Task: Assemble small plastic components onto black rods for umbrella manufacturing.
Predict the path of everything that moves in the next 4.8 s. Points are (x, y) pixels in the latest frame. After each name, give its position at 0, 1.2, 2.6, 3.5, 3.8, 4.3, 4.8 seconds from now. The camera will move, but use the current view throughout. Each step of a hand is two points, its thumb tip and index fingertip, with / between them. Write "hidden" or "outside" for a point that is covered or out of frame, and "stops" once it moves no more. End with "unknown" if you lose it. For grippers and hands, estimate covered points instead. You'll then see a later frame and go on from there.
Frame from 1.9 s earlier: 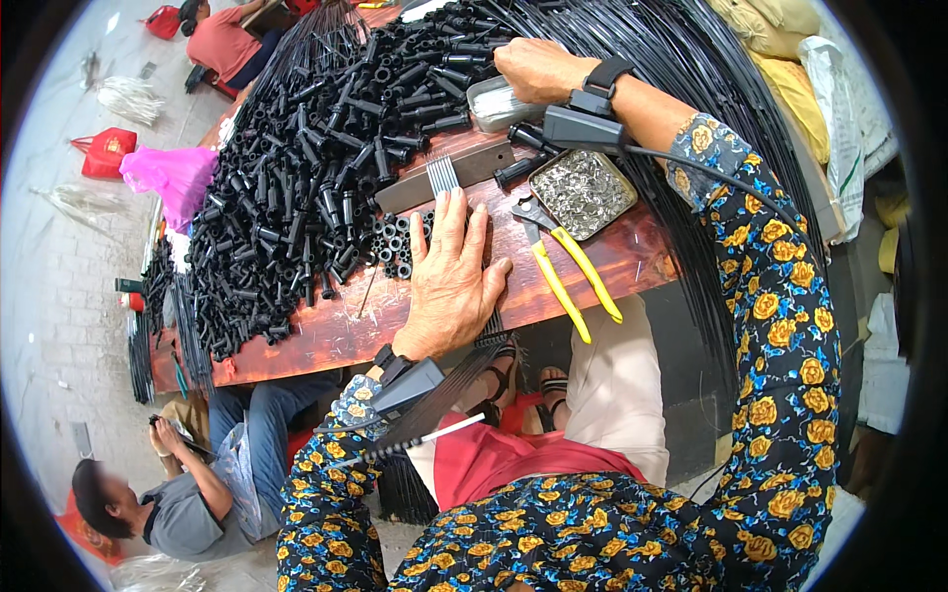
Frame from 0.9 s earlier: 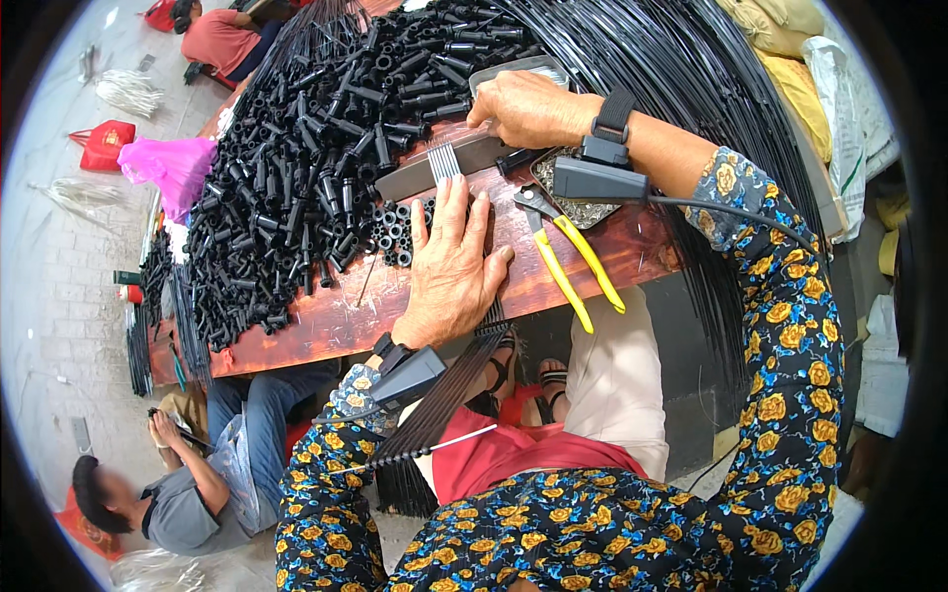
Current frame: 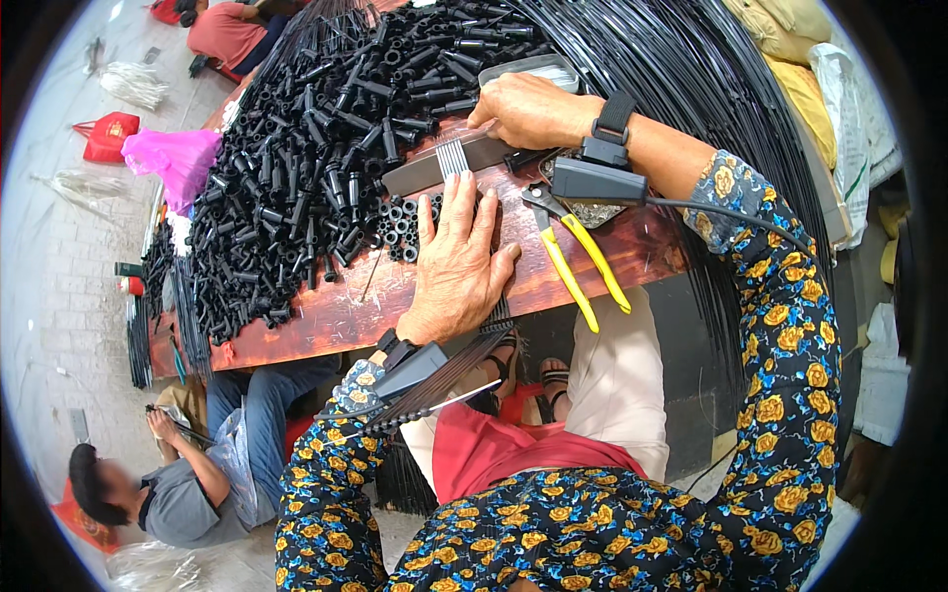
bundle of black umbrella ribs: (492, 333) (492, 331) hidden (486, 311) (461, 306) (460, 213) (449, 409)
thin silver wire: (462, 132) (457, 132) (450, 135) (446, 141) (455, 196) (476, 320) (496, 457)
right hand: (493, 138)/(472, 126) (500, 123)/(469, 124) (491, 120)/(463, 121) (506, 374)/(471, 326) (469, 361)/(452, 328) (350, 276)/(399, 231) (334, 332)/(368, 296)

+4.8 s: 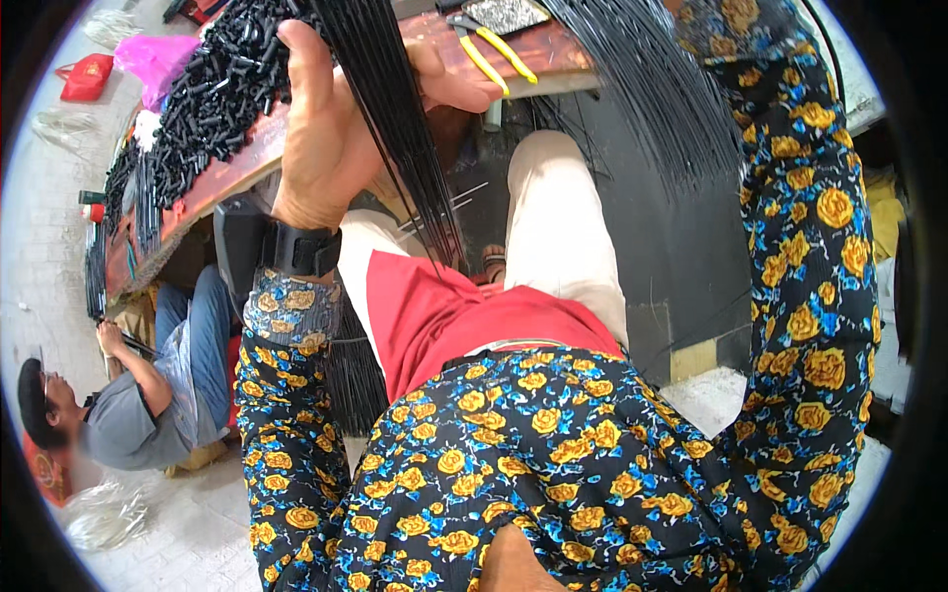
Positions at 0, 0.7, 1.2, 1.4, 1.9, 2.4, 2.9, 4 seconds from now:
bundle of black umbrella ribs: (393, 126) (359, 158) (392, 174) (392, 154) (454, 162) (394, 174) (368, 163) (442, 265)
thin silver wire: (444, 212) (429, 201) (500, 163) hidden hidden hidden (370, 152) (419, 159)
left hand: (302, 32)/(439, 69) (278, 113)/(290, 101) (330, 174)/(343, 163) (353, 162)/(379, 146) (344, 229)/(363, 217) (333, 225)/(350, 211) (293, 62)/(320, 39) (371, 172)/(377, 163)
right hand: (300, 25)/(335, 25) (456, 170)/(449, 168) (397, 153)/(385, 136) (412, 110)/(397, 116) (400, 76)/(402, 82) (375, 197)/(378, 197) (385, 233)/(388, 226) (397, 226)/(404, 252)

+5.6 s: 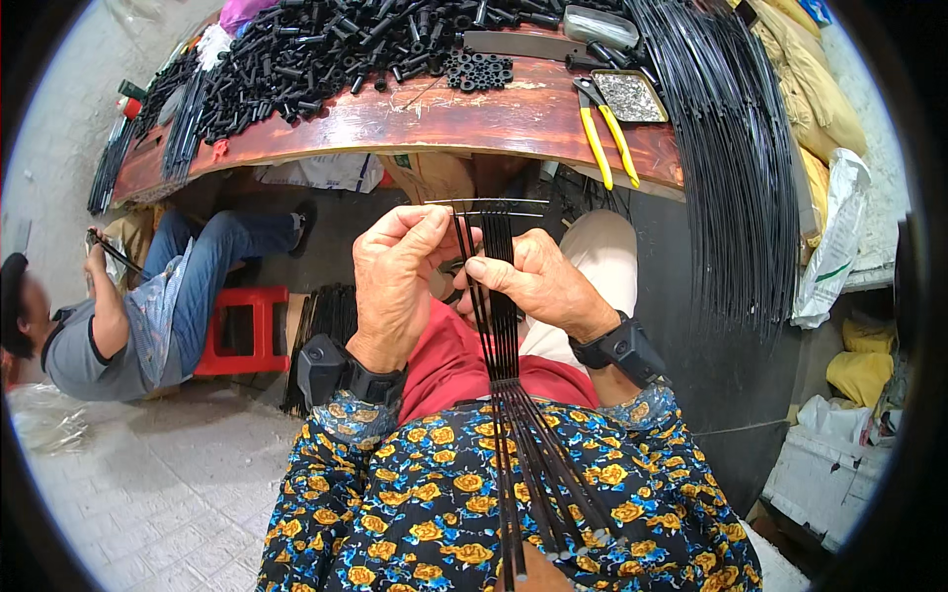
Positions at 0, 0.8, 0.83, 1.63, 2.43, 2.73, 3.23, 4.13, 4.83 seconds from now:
short black plastic cap: hidden hidden hidden hidden hidden hidden hidden (380, 117) (447, 189)
long black plastic runner sleeve: hidden hidden hidden hidden hidden hidden hidden (351, 141) (411, 213)
left hand: (434, 219)/(448, 217) (450, 227)/(464, 228) (449, 227)/(464, 228) (377, 38)/(376, 28) (363, 89)/(353, 95) (383, 83)/(372, 86) (372, 89)/(357, 85) (379, 129)/(380, 109) (432, 195)/(439, 171)

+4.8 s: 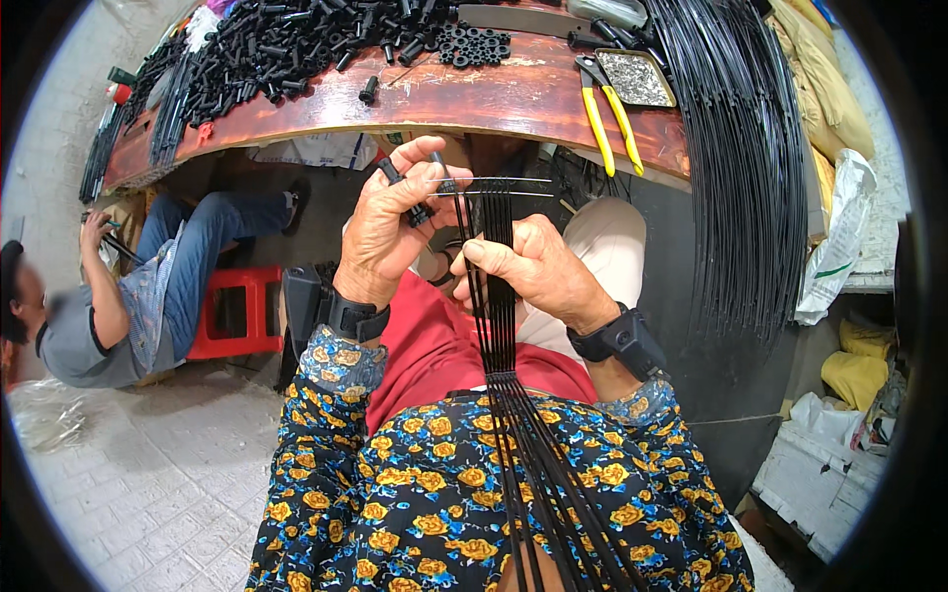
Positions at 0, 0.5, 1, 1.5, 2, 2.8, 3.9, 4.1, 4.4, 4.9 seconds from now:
thin silver wire: (496, 192) (497, 191) (496, 194) (495, 188) (500, 176) (492, 182) (491, 184) (486, 189) (484, 182) (476, 185)
long black plastic runner sleeve: (403, 192) (407, 190) (409, 195) (405, 201) (407, 205) (411, 220) stops
left hand: (425, 173)/(434, 148) (428, 175)/(439, 149) (430, 180)/(438, 147) (439, 178)/(448, 164) (443, 179)/(442, 166) (432, 188)/(434, 170) (415, 186)/(434, 157) (424, 194)/(432, 151) (421, 188)/(432, 154) (430, 188)/(435, 151)
right hand: (469, 251)/(462, 280) (470, 250)/(461, 278) (469, 249)/(464, 278) (466, 249)/(470, 275) (470, 213)/(475, 233) (464, 217)/(473, 252) (471, 218)/(473, 244) (465, 229)/(467, 247) (469, 217)/(460, 224) (461, 213)/(452, 165)

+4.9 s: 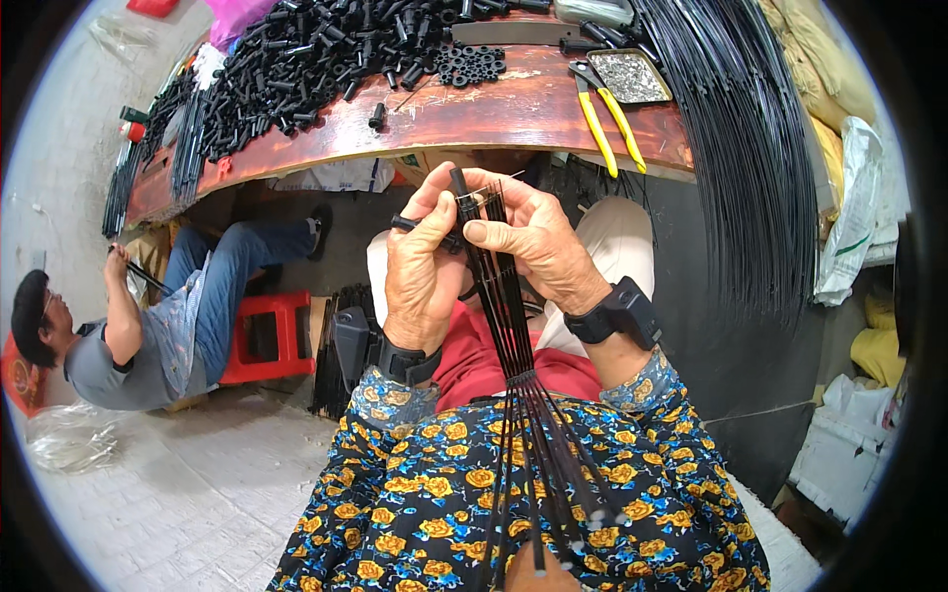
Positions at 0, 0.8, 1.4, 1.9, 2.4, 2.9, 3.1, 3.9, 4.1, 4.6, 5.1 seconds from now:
thin silver wire: (483, 198) (506, 187) (501, 189) (495, 188) (491, 190) (486, 191) (486, 190) (484, 191) (483, 191) (485, 191) (492, 184)
short black plastic cap: (459, 185) (477, 180) (471, 184) (471, 201) (465, 201) (463, 204) (464, 203) hidden hidden hidden hidden
long black plastic runner sleeve: (424, 232) (425, 243) (439, 138) (450, 153) (449, 149) (444, 153) (443, 156) (440, 154) (440, 155) (442, 158) (452, 154)
left hand: (439, 206)/(442, 169) (442, 221)/(447, 191) (430, 131)/(454, 114) (447, 155)/(466, 119) (458, 155)/(462, 136) (434, 157)/(453, 128) (426, 157)/(451, 132) (435, 162)/(446, 149) (434, 163)/(449, 141) (433, 173)/(454, 136) (453, 195)/(445, 113)
right hand: (469, 227)/(458, 181) (479, 221)/(466, 195) (476, 225)/(468, 216) (473, 224)/(469, 223) (467, 226)/(461, 222) (466, 228)/(463, 230) (467, 228)/(462, 226) (463, 226)/(462, 228) (465, 227)/(462, 226) (468, 225)/(466, 229) (473, 217)/(466, 215)

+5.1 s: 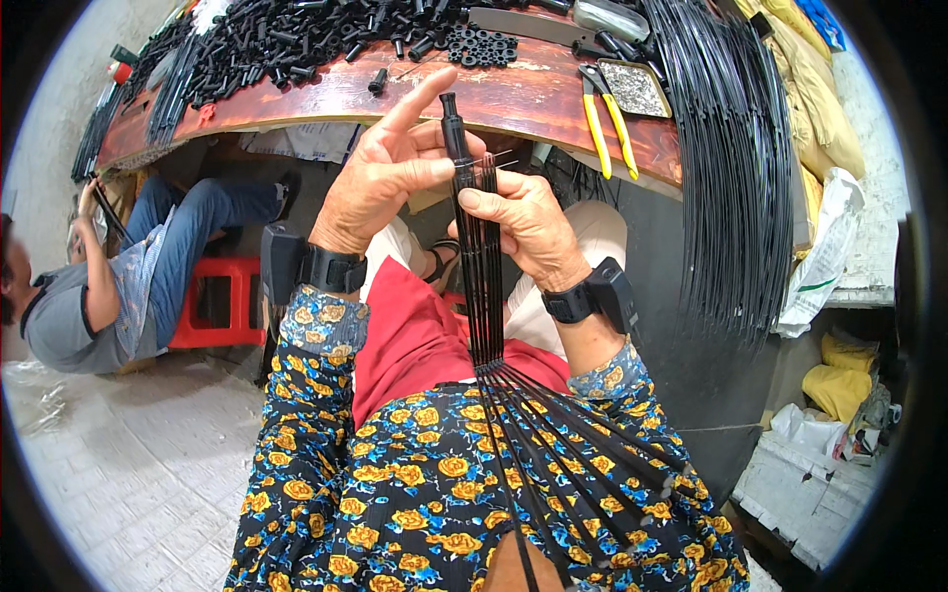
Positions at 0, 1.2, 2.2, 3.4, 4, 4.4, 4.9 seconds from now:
bundle of black umbrella ribs: (484, 308) (487, 299) (507, 268) (451, 251) (448, 253) (437, 256) (427, 263)
thin silver wire: (489, 167) (485, 171) (503, 153) (474, 151) (469, 155) (456, 154) (450, 162)
long black plastic runner sleeve: (455, 130) (444, 142) (472, 116) (428, 94) (420, 100) (408, 103) (400, 109)
left hand: (451, 170)/(453, 88) (432, 204)/(433, 99) (516, 354)/(507, 261) (436, 142)/(425, 126) (408, 145)/(411, 139) (403, 156)/(407, 144) (388, 158)/(397, 157)
right hand: (464, 197)/(454, 195) (456, 215)/(438, 209) (466, 189)/(456, 162) (431, 183)/(436, 189) (446, 183)/(446, 219) (425, 180)/(422, 198) (424, 190)/(421, 201)

